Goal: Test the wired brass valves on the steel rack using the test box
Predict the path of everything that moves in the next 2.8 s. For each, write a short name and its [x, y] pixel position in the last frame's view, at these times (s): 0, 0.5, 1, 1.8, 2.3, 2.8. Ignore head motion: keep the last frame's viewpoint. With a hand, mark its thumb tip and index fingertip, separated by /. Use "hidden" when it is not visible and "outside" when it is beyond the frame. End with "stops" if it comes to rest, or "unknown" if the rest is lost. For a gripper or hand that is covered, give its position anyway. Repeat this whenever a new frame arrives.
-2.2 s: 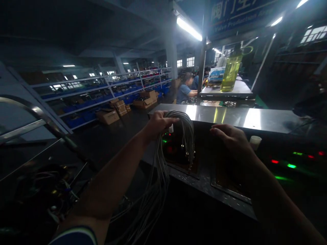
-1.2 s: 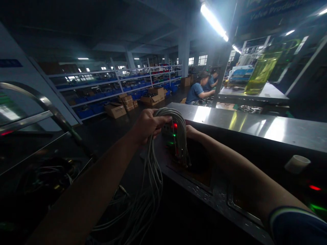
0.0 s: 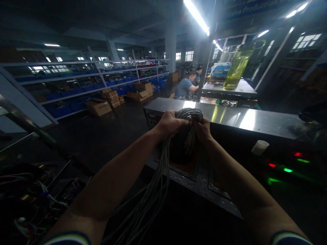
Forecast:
bundle of grey probe cables: [166, 148] [161, 160] [161, 160] [158, 166] [160, 199] [157, 184]
left hand: [189, 122]/[186, 121] [184, 140]/[182, 137] [179, 138]/[177, 137] [178, 144]/[177, 143] [175, 166]/[176, 160] [183, 174]/[184, 164]
right hand: [191, 114]/[193, 121] [189, 133]/[190, 139] [185, 129]/[187, 131] [180, 138]/[182, 142] [190, 141]/[189, 137] [166, 128]/[167, 129]

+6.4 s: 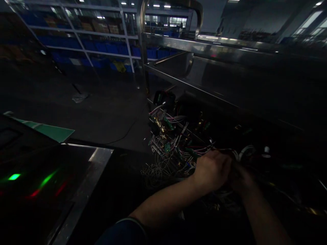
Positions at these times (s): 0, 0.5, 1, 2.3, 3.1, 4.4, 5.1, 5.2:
green circuit board with display: hidden hidden [171, 110] [176, 111] [178, 99] [181, 94] stops
bunch of wired brass valves with circuit boards: [232, 167] [221, 153] [220, 149] [209, 134] [201, 140] [202, 145] stops
left hand: [225, 159]/[223, 159] [184, 136]/[184, 134] [202, 120]/[201, 117] [202, 122]/[205, 121] [181, 109]/[177, 96] [190, 96]/[178, 87] stops
right hand: [228, 158]/[228, 164] [242, 130]/[242, 142] [236, 127]/[236, 135] [208, 127]/[208, 130] stops

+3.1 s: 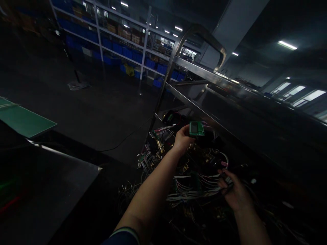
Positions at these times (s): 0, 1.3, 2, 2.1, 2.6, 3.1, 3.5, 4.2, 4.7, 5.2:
bunch of wired brass valves with circuit boards: [212, 184] [213, 191] stops
left hand: [197, 140]/[194, 124] [211, 130]/[199, 116] [210, 130]/[200, 119] [210, 130]/[201, 119] [210, 130]/[200, 119] [210, 129]/[198, 119] [210, 129]/[198, 121] [210, 129]/[198, 121] [210, 129]/[198, 120] [199, 131]/[189, 123]

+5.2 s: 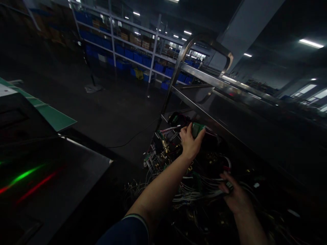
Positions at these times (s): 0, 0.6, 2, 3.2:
green circuit board with display: [198, 130] [194, 142] hidden hidden
bunch of wired brass valves with circuit boards: [212, 193] [217, 187] [250, 223] hidden
left hand: [201, 132]/[192, 125] [177, 139]/[176, 141] [173, 179]/[181, 165] unknown
right hand: [222, 171]/[224, 174] [228, 168]/[230, 174] [262, 197]/[255, 192] unknown

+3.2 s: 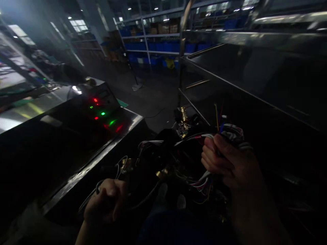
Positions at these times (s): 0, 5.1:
left hand: [103, 190]/[111, 196] [170, 130]/[170, 130]

